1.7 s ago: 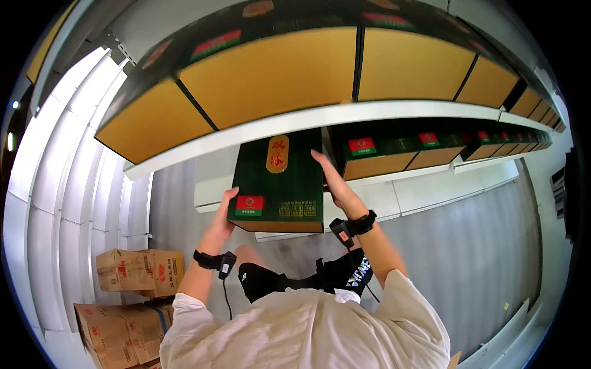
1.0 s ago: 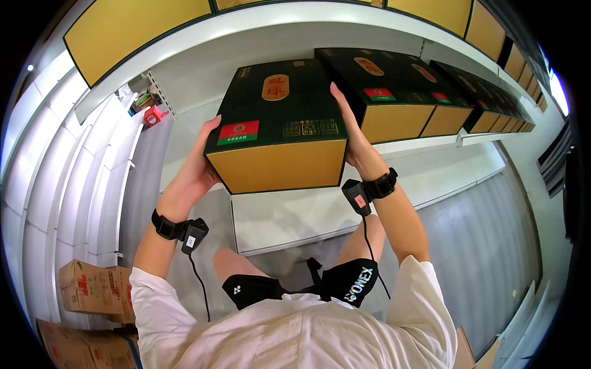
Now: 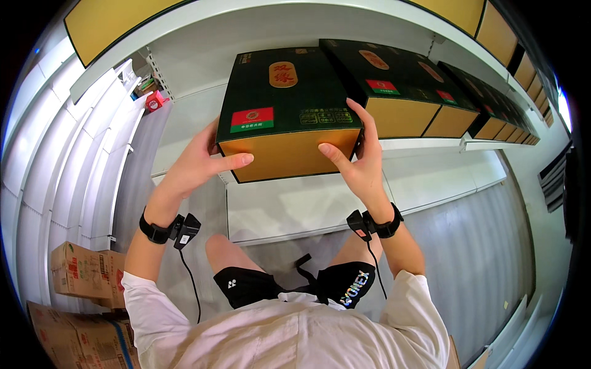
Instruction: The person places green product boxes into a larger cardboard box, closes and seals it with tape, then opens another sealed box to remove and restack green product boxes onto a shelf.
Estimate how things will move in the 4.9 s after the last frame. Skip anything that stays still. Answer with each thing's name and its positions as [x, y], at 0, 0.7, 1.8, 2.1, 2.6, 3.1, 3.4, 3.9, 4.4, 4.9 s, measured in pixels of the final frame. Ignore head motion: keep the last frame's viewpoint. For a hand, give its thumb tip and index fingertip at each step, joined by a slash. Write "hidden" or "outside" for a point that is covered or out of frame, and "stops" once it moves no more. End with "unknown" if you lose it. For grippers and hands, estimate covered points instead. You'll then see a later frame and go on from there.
green and gold product box: [287, 114] [301, 101] [301, 94] [155, 92] stops
left hand: [251, 157]/[242, 113] [274, 142]/[251, 87] [270, 125]/[240, 80] [296, 150]/[261, 81] [351, 242]/[379, 119] unknown
right hand: [321, 146]/[346, 103] [338, 128]/[360, 95] [356, 110]/[370, 90] [357, 107]/[371, 83] [447, 144]/[476, 110] unknown

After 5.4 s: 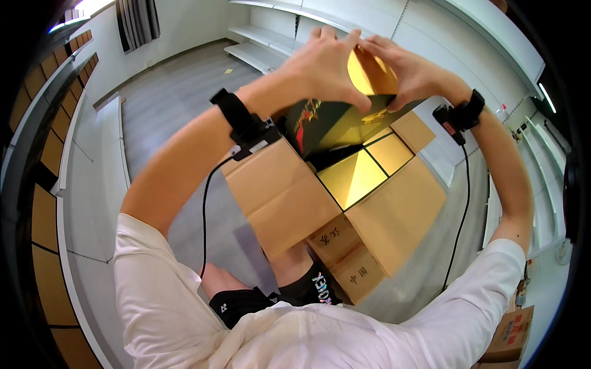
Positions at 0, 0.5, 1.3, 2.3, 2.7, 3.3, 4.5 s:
green and gold product box: [346, 103] [340, 143] [316, 129] [230, 335] [216, 318] [143, 286] outside
left hand: [358, 100]/[354, 29] [334, 78]/outside [286, 172]/[263, 99] [153, 335]/[166, 310] [141, 349]/[145, 317] [133, 357]/[128, 319] unknown
right hand: [395, 103]/[357, 40] [376, 107]/[331, 32] [345, 96]/[305, 34] [334, 299]/outside [283, 187]/[318, 235] [252, 121]/[207, 142] [72, 334]/[102, 355]

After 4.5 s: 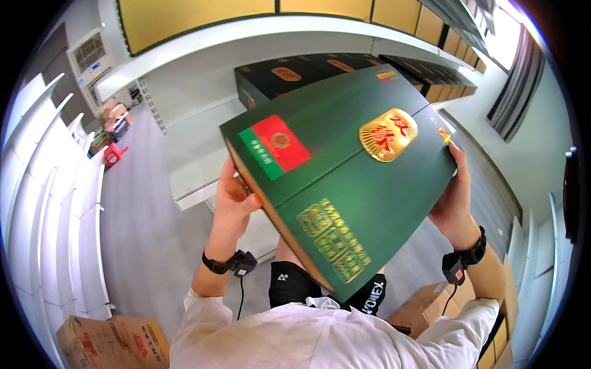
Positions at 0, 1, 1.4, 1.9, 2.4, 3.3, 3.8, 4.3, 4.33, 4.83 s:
green and gold product box: [342, 171] [185, 198] [225, 150] [237, 137] [230, 129] [223, 129] stops
left hand: [260, 194]/[243, 147] [140, 263]/[125, 241] [200, 218]/[183, 210] [213, 191]/[184, 152] [213, 168]/[186, 135] [322, 167]/[326, 131] [317, 164]/[321, 128] [268, 146]/[254, 109] [258, 144]/[243, 107] [247, 141]/[226, 113]
right hand: [453, 141]/[414, 145] [243, 103]/[227, 140] [268, 162]/[278, 122] [282, 153]/[297, 115] [277, 140]/[288, 107] [352, 115]/[371, 104] [354, 125]/[371, 108] [417, 95]/[421, 99] [415, 94]/[419, 99] [410, 92]/[414, 101]

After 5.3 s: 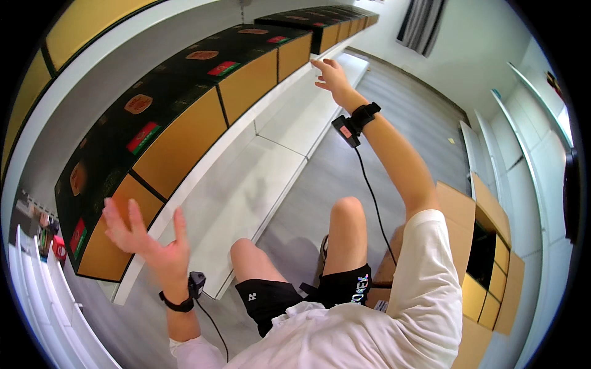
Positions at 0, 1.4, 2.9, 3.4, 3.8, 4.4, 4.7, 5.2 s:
green and gold product box: [473, 297] [473, 297] [473, 297] [473, 297] [473, 297] [473, 287] [473, 270] [470, 270]
left hand: [170, 208]/[127, 197] [409, 200]/[421, 172] [439, 222]/[453, 209] [438, 227]/[454, 210] [444, 215]/[453, 201] [442, 276]/[447, 269] [444, 259]/[445, 255] [442, 245]/[446, 243]
right hand: [311, 60]/[323, 60] [462, 300]/[465, 284] [431, 290]/[461, 286] [436, 290]/[464, 284] [436, 287]/[465, 281] [452, 291]/[466, 302] [460, 271]/[465, 303] [450, 256]/[463, 308]

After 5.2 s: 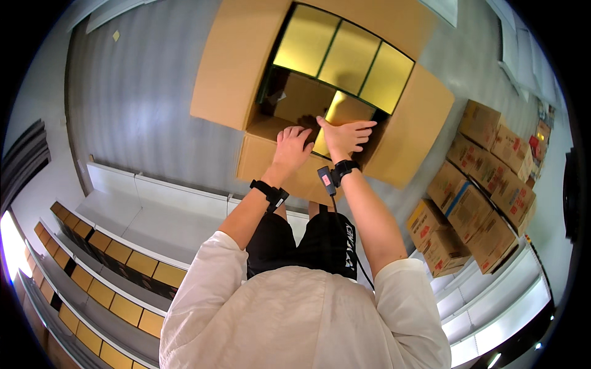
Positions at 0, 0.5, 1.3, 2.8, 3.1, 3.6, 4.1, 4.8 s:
green and gold product box: [344, 125] [351, 121] [341, 125] [341, 127] [341, 126] [343, 128] [347, 137] [334, 179]
folded green paper gift bags: [271, 87] [266, 93] [259, 103] [269, 83] [265, 82] [258, 83] [236, 119] [259, 140]
left hand: [311, 145]/[309, 130] [297, 156]/[292, 139] [287, 116]/[273, 100] [266, 102]/[261, 98] [251, 118]/[246, 118] [237, 131]/[236, 127] [196, 170]/[191, 163] [196, 135]/[194, 125]
right hand: [322, 119]/[376, 125] [331, 116]/[386, 124] [326, 116]/[378, 120] [322, 120]/[376, 124] [320, 119]/[373, 122] [317, 118]/[371, 121] [315, 124]/[348, 109] [335, 115]/[339, 107]

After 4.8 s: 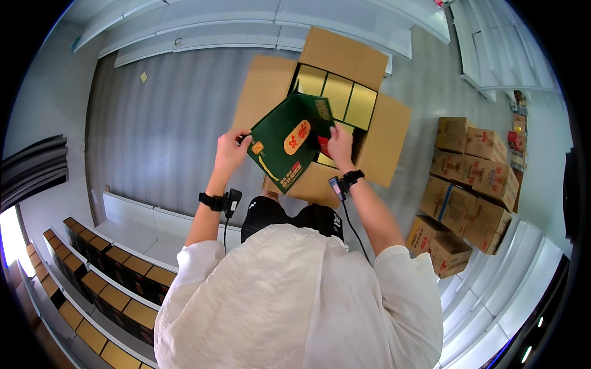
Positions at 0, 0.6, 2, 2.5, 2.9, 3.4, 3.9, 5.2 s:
folded green paper gift bags: [290, 140] [290, 136] [308, 145] [301, 145] [292, 148] [276, 145] [290, 137] [289, 137]
left hand: [249, 138]/[247, 133] [243, 117]/[241, 98] [302, 145]/[297, 141] [277, 144]/[278, 137] [259, 150]/[263, 147] [268, 148]/[267, 145] [281, 138]/[283, 129] [276, 144]/[282, 135]
right hand: [331, 128]/[332, 124] [342, 124]/[337, 125] [325, 142]/[327, 146] [332, 141]/[333, 144] [334, 138]/[335, 140] [286, 145]/[292, 135] [289, 143]/[293, 130] [329, 139]/[327, 137]

